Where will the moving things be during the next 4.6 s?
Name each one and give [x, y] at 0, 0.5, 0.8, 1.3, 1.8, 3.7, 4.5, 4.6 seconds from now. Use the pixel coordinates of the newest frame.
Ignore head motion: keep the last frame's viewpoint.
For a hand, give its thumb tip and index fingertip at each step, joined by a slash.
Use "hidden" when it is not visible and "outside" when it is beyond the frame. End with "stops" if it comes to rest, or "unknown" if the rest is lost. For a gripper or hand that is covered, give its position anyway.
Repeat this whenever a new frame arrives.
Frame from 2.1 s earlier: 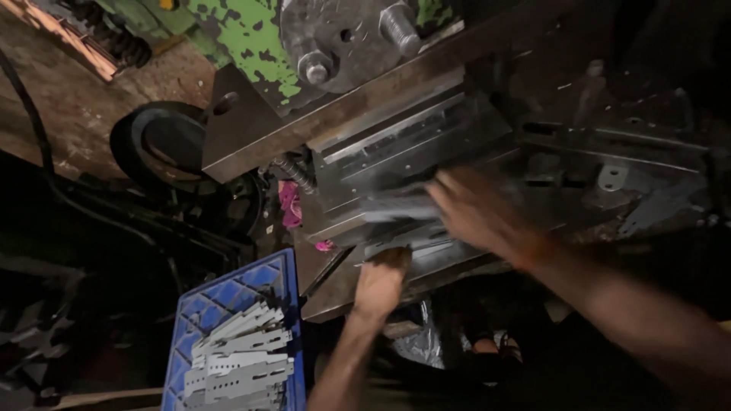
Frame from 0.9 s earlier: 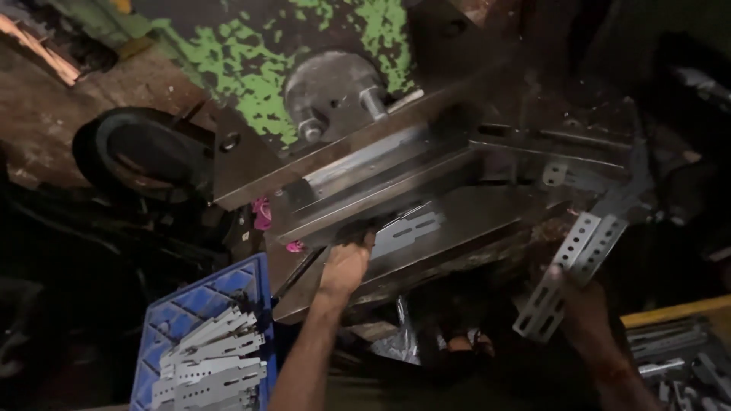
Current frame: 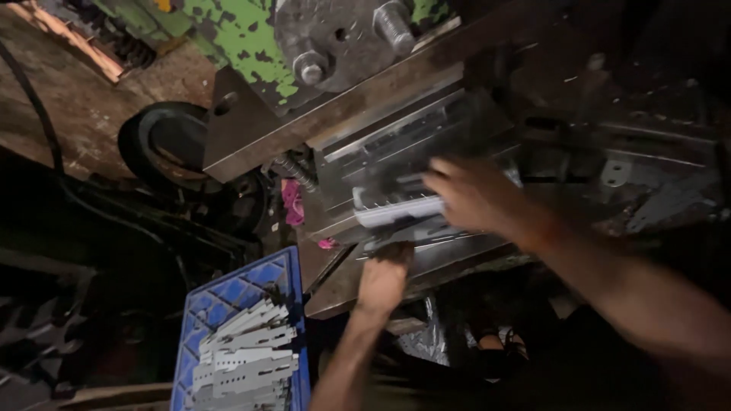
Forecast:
bunch of bent metal brackets: [432, 200] [598, 281] [546, 292] [560, 270] [428, 194] hidden hidden hidden
slotted metal plate: [411, 234] [398, 124] [378, 139] [390, 141] [401, 143] hidden hidden hidden
slotted metal plate: [414, 228] [414, 228] [414, 228] [414, 228] [414, 228] [421, 214] [419, 141] [419, 141]
left hand: [403, 268]/[409, 243] [381, 149]/[386, 135] [398, 216]/[394, 203] [395, 239]/[391, 232] [399, 243]/[395, 239] [367, 251]/[365, 229] [426, 242]/[417, 229] [419, 248]/[411, 235]
right hand: [445, 200]/[434, 182] [604, 279]/[585, 268] [557, 284]/[532, 275] [540, 273]/[562, 262] [442, 203]/[443, 188] [535, 348]/[528, 333] [542, 344]/[546, 339] [545, 338]/[549, 328]

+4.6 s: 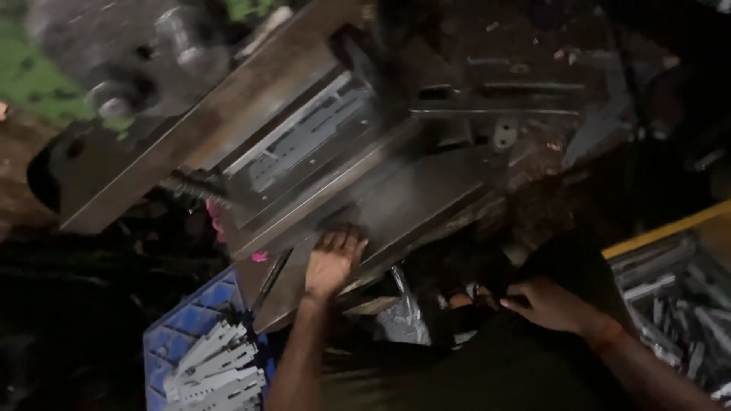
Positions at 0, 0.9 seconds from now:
left hand: [364, 243]/[354, 231] [373, 246]/[366, 241]
right hand: [505, 305]/[510, 295] [395, 170]/[389, 142]

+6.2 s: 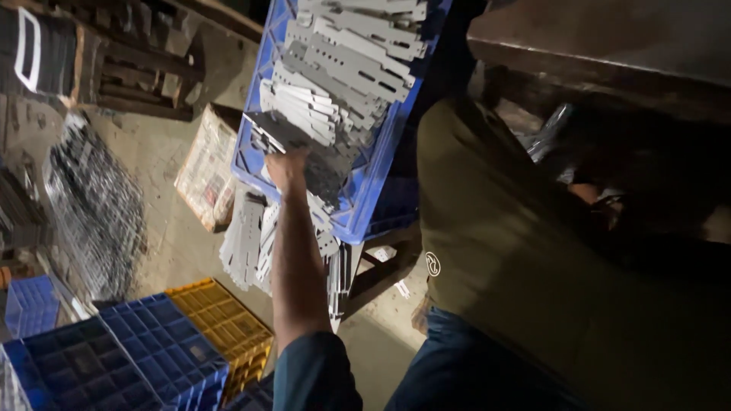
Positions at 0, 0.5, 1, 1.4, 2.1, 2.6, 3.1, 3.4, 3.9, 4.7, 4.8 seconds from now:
stack of flat metal plates: [291, 143] [293, 166] [297, 204] [495, 186] outside outside outside outside outside outside outside
left hand: [306, 147]/[288, 153] [293, 158]/[292, 160] [287, 205]/[294, 192] [484, 178]/[468, 146] outside [678, 13]/outside outside outside outside outside outside

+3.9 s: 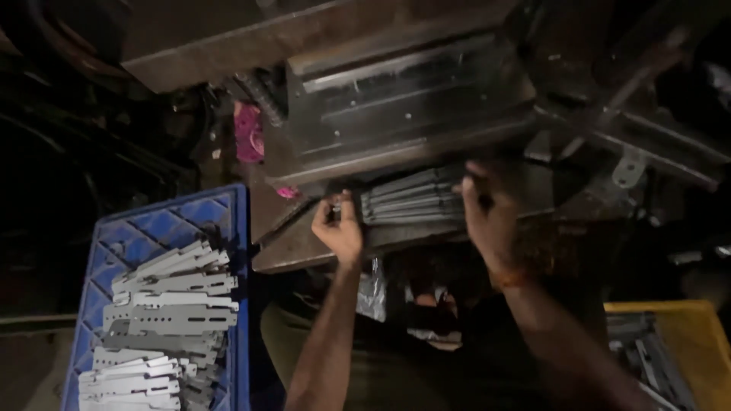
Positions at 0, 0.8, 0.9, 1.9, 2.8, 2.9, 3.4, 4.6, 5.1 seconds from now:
stack of flat metal plates: [411, 199] [414, 205] [412, 200] [405, 200] [399, 194] [400, 191] [377, 198] stops
left hand: [344, 195]/[345, 198] [351, 197]/[345, 192] [352, 194]/[347, 192] [404, 217]/[381, 183] [395, 223]/[370, 193] [395, 217]/[365, 189] [405, 197]/[372, 166] [342, 139]/[352, 112] [352, 207]/[348, 177]
right hand: [467, 184]/[469, 167] [481, 192]/[505, 166] [477, 186]/[491, 166] [421, 213]/[424, 171] [414, 223]/[420, 191] [411, 220]/[418, 190] [479, 263]/[490, 237] [490, 307]/[493, 289] [485, 290]/[483, 280]

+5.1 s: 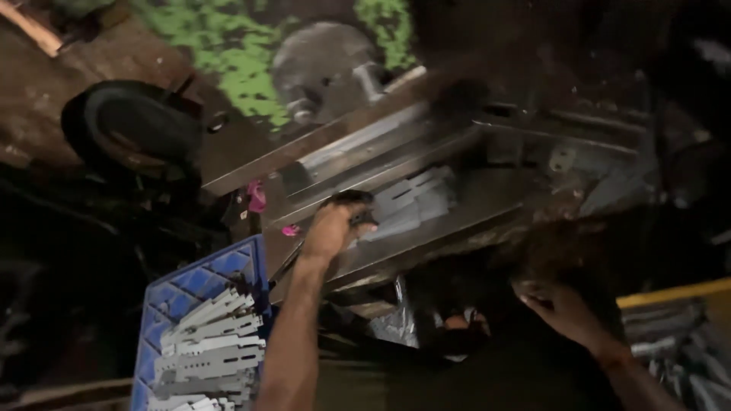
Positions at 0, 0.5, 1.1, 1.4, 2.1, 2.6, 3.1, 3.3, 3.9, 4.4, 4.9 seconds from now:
slotted metal bracket: [378, 137] [374, 140] [563, 224] [593, 290] [599, 246] [407, 205] [487, 197] [573, 257] [549, 264] [530, 225] [382, 184]
slotted metal plate: hidden [388, 212] [375, 147] [368, 134] [370, 136] [371, 138] hidden hidden hidden hidden hidden
slotted metal plate: hidden hidden hidden hidden hidden hidden [366, 195] [370, 133] [347, 132] [357, 137] [367, 143]
slotted metal plate: hidden hidden hidden hidden hidden hidden hidden hidden hidden [387, 201] [379, 224]
left hand: [376, 228]/[370, 203] [383, 254]/[388, 224] [350, 179]/[353, 152] [373, 166]/[362, 137] [380, 226]/[365, 205] [378, 255]/[382, 235] [358, 224]/[360, 199] [360, 161]/[364, 138] [367, 228]/[367, 204] [354, 234]/[361, 232] [375, 260]/[386, 234]
right hand: [523, 298]/[520, 290] [405, 200]/[409, 165] [565, 241]/[551, 235] [586, 278]/[570, 281] [563, 265]/[557, 261] [421, 195]/[405, 179] [477, 217]/[476, 199] [562, 266]/[562, 261] [537, 265]/[534, 267] [514, 231]/[536, 216] [387, 183]/[377, 169]

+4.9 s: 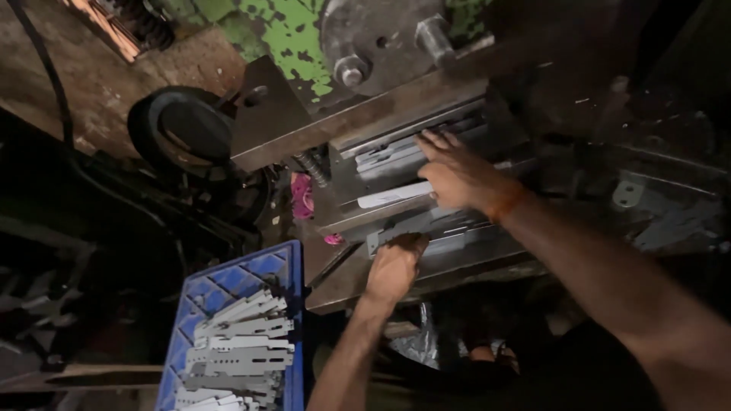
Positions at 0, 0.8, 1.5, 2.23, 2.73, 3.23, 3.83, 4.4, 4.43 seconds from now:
slotted metal bracket: [428, 188] [620, 309] [598, 280] [432, 188] outside hidden hidden hidden hidden
slotted metal plate: [420, 227] [419, 140] [419, 149] [419, 159] hidden hidden hidden hidden hidden
left hand: [413, 263]/[426, 238] [427, 172]/[419, 153] [431, 236]/[416, 218] [430, 235]/[413, 218] [428, 226]/[411, 215] unknown
right hand: [434, 188]/[425, 173] [632, 307]/[613, 305] [572, 274]/[601, 254] [446, 196]/[441, 183] outside [673, 398]/[711, 376] [557, 348]/[558, 320] stops

